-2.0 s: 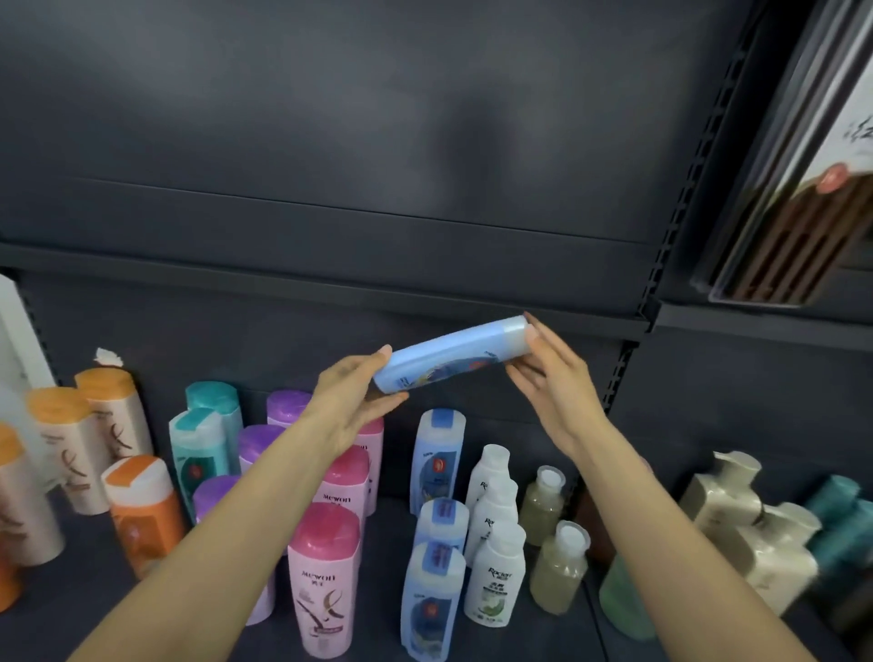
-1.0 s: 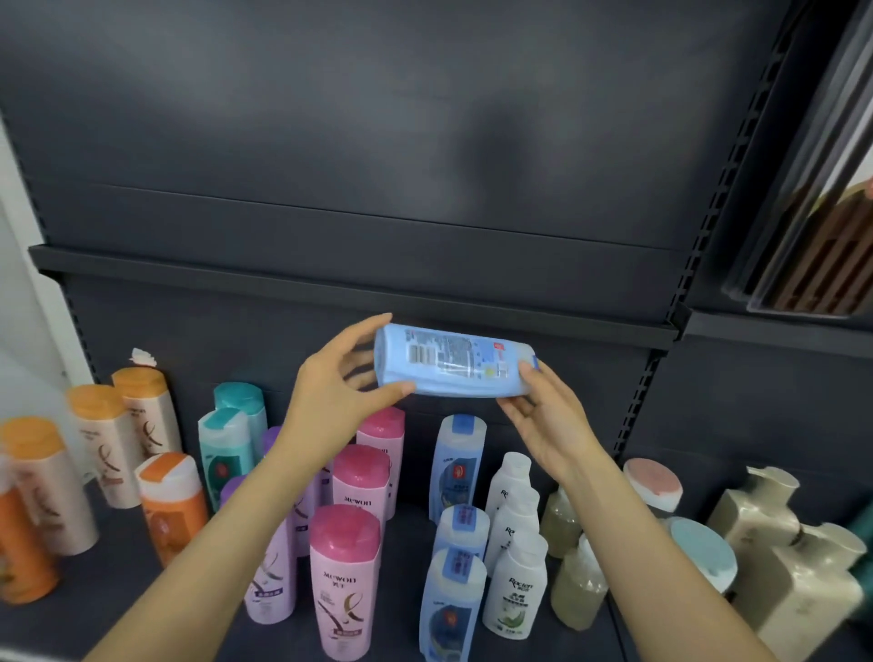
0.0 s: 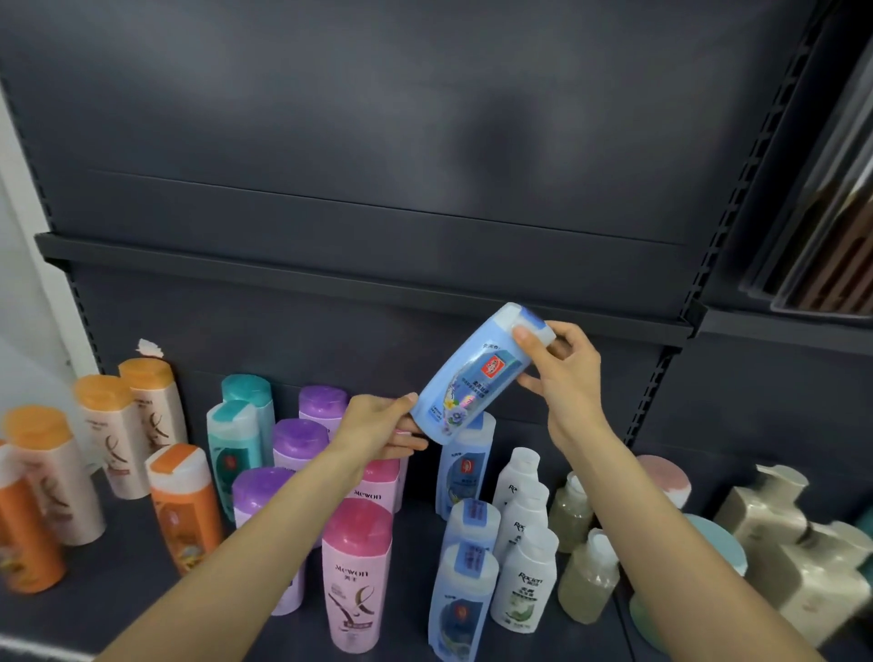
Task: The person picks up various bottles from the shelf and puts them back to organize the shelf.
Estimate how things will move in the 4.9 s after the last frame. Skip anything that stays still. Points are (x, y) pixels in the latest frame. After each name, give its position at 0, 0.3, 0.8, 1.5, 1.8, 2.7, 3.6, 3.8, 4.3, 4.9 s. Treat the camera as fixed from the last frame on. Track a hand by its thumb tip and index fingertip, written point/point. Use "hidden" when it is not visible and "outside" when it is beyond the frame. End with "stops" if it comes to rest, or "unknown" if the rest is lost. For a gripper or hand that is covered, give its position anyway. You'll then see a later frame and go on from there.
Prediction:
light blue shampoo bottle: (479, 374) (488, 402) (481, 465) (467, 490) (466, 504) stops
light blue shampoo bottle: (471, 527) (471, 527) (471, 527) (471, 527) (473, 529) (487, 449) (450, 449) (444, 447) (416, 451) (411, 448)
left hand: (416, 394)/(424, 414) (407, 413)/(409, 410) (407, 470)/(402, 432) (397, 476)/(398, 438) (390, 508)/(386, 480) (419, 464)/(400, 430) (394, 457)/(373, 410) (396, 487)/(384, 402) (363, 469)/(345, 417) (334, 434)/(364, 469)
right hand: (519, 329)/(530, 326) (497, 363)/(508, 345) (478, 444)/(488, 426) (468, 488)/(476, 465) (477, 508)/(477, 483) (524, 406)/(527, 380) (551, 427)/(542, 407) (533, 443)/(534, 409) (519, 439)/(507, 416) (500, 407)/(503, 387)

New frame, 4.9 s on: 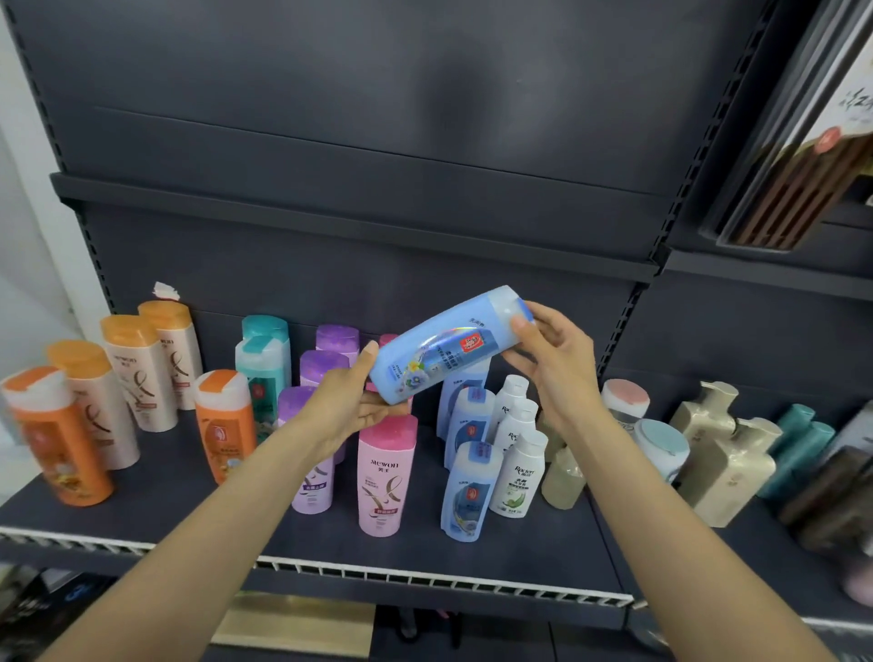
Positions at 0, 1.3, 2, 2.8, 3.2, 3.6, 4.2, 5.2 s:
light blue shampoo bottle: (449, 345) (468, 433) (473, 452) (482, 482) stops
light blue shampoo bottle: (469, 491) (469, 491) (470, 486) (495, 396) (477, 377) (480, 394) (466, 391) (484, 464)
left hand: (377, 344)/(400, 374) (412, 421)/(405, 409) (412, 420)/(403, 409) (426, 385)/(430, 411) (406, 374)/(411, 373) (433, 434)/(432, 372) (397, 398)/(393, 366) (407, 426)/(410, 397)
right hand: (515, 316)/(515, 303) (477, 436)/(478, 415) (472, 464)/(476, 432) (563, 366)/(557, 354) (557, 385)/(555, 349) (544, 393)/(534, 375) (540, 394)/(525, 370) (485, 429)/(495, 407)

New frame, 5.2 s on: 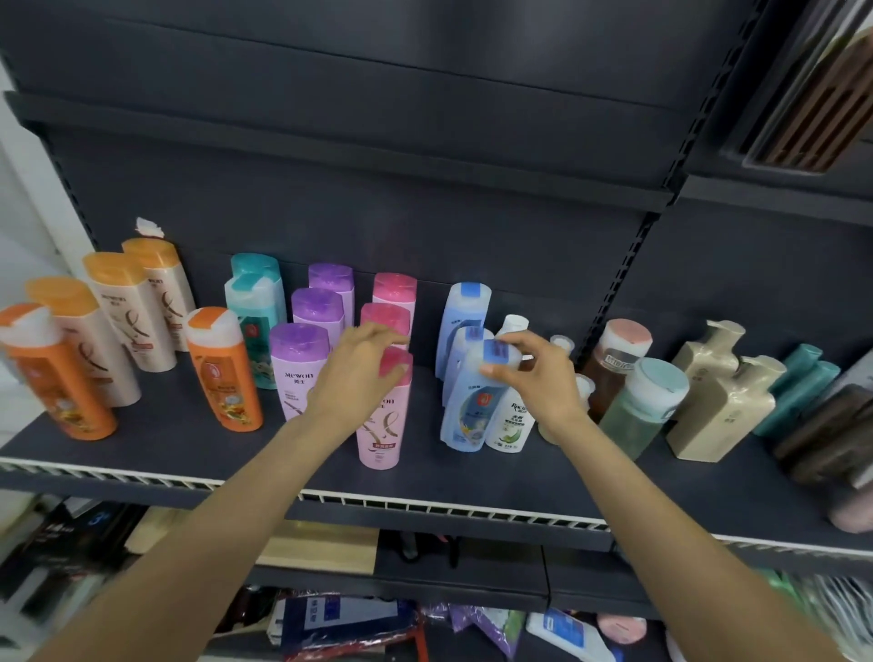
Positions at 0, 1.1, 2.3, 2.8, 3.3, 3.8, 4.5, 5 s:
light blue shampoo bottle: (477, 397) (465, 436) stops
pink shampoo bottle: (385, 415) (378, 392) (385, 285) (374, 279) (374, 298) (376, 304) (382, 396) (380, 404)
left hand: (400, 361)/(403, 333) (384, 381)/(376, 325) (287, 253)/(264, 224) (284, 267)/(252, 193) (331, 293)/(293, 241) (346, 284)/(313, 245) (389, 382)/(380, 330) (382, 384)/(381, 335)
right hand: (481, 363)/(491, 342) (467, 384)/(471, 356) (464, 315)/(472, 282) (459, 311)/(470, 281) (465, 302)/(448, 323) (443, 332)/(443, 361) (458, 406)/(455, 383) (459, 400)/(456, 383)

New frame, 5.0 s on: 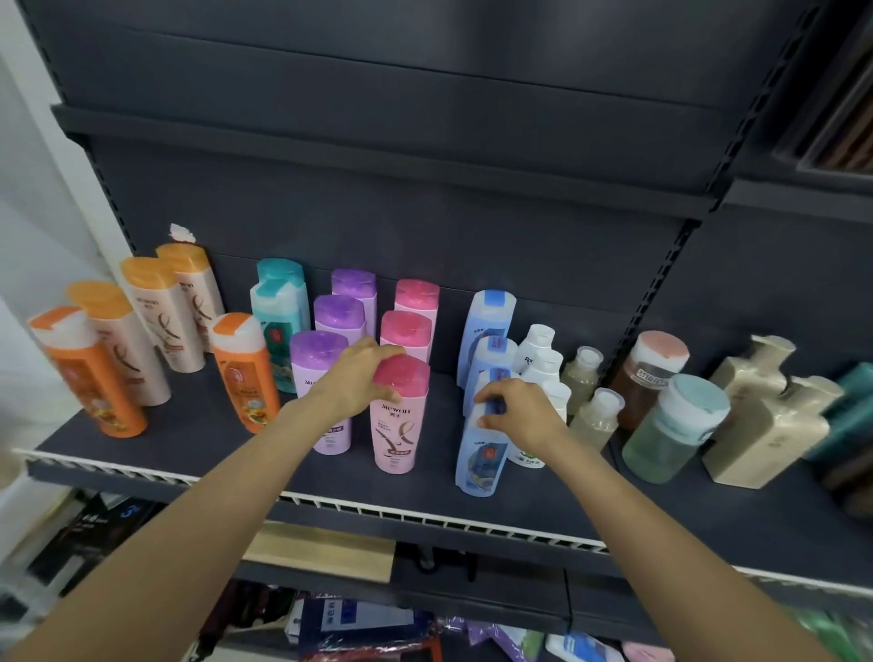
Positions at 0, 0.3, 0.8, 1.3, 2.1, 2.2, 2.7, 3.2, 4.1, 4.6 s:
pink shampoo bottle: (406, 340) (406, 340) (411, 343) (418, 334) (435, 299) (441, 301) (434, 305) (424, 323) (428, 286) (419, 339)
left hand: (401, 396)/(401, 345) (416, 374)/(402, 338) (417, 341)/(418, 306) (417, 312)/(415, 273) (346, 281)/(323, 228) (355, 297)/(327, 238) (358, 352)/(329, 228) (355, 305)/(326, 254) (422, 257)/(403, 221) (420, 327)/(411, 292)
right hand: (479, 415)/(476, 397) (492, 371)/(493, 354) (490, 385)/(485, 366) (477, 350)/(477, 334) (539, 310)/(513, 322) (546, 312)/(527, 314) (540, 337)/(545, 294) (521, 328)/(508, 335) (495, 329)/(494, 317) (494, 350)/(487, 334)

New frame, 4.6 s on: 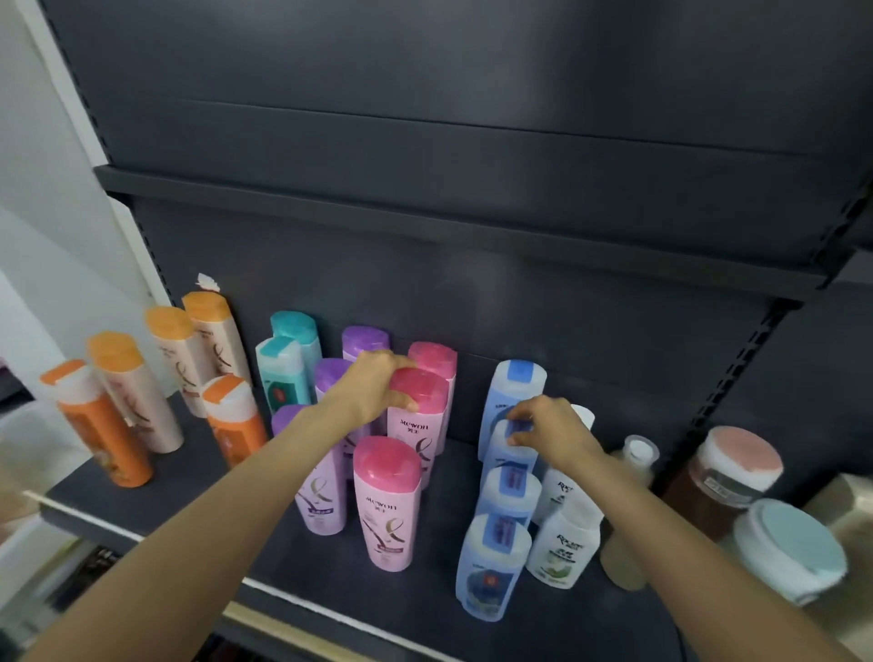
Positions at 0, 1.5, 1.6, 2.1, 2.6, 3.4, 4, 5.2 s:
pink shampoo bottle: (435, 369) (434, 383) (434, 382) (418, 341) (392, 318) (379, 348) (397, 324) (440, 358)
left hand: (419, 409)/(417, 363) (429, 380)/(431, 342) (430, 381)/(429, 346) (411, 325)/(405, 280) (299, 331)/(269, 249) (240, 404)/(189, 288) (308, 347)/(287, 251) (440, 337)/(439, 307)
right hand: (513, 437)/(507, 415) (516, 373)/(513, 359) (515, 373)/(512, 359) (474, 364)/(481, 351) (493, 338)/(469, 357) (504, 374)/(501, 335) (496, 356)/(491, 360) (511, 369)/(501, 356)

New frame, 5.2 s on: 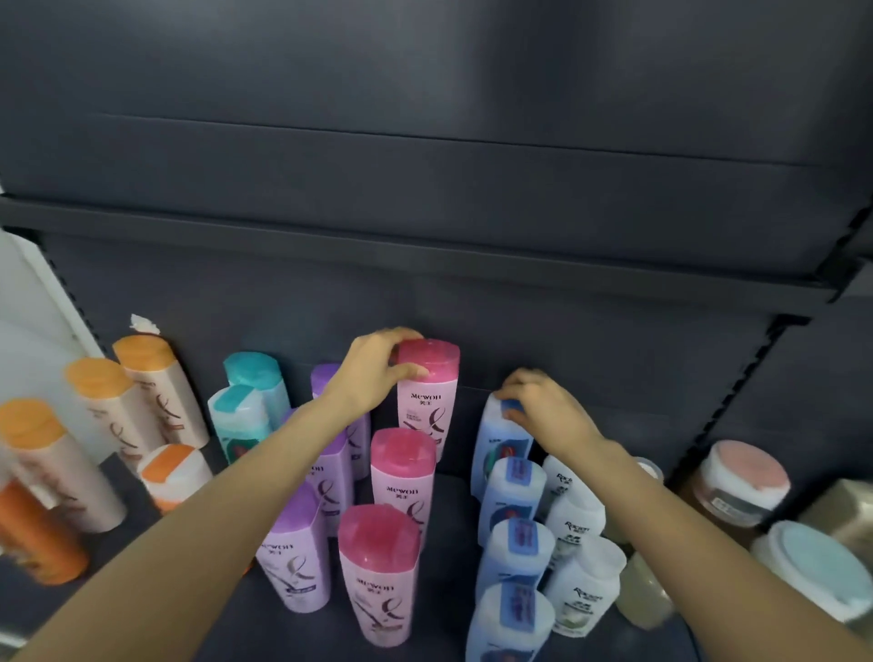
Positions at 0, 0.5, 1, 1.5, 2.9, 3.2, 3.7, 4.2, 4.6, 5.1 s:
pink shampoo bottle: (427, 397) (432, 425) (429, 424) (383, 422) stops
purple shampoo bottle: (337, 389) (337, 389) (337, 389) (337, 389) (274, 332) (262, 295) (241, 305) (211, 298) (188, 319) (177, 315)
left hand: (426, 374)/(420, 339) (427, 411)/(429, 379) (419, 407)/(429, 371) (277, 368)/(283, 359) (261, 362)/(275, 307) (259, 349)/(261, 297) (223, 357)/(208, 287) (151, 358)/(137, 268) (125, 351)/(72, 261) (74, 285)/(61, 249)
right hand: (505, 401)/(492, 386) (504, 403)/(493, 389) (501, 403)/(489, 386) (361, 381)/(359, 357) (298, 304)/(322, 263) (300, 262)/(314, 218) (281, 259)/(314, 250) (327, 281)/(339, 256) (317, 346)/(322, 304) (320, 334)/(320, 353)

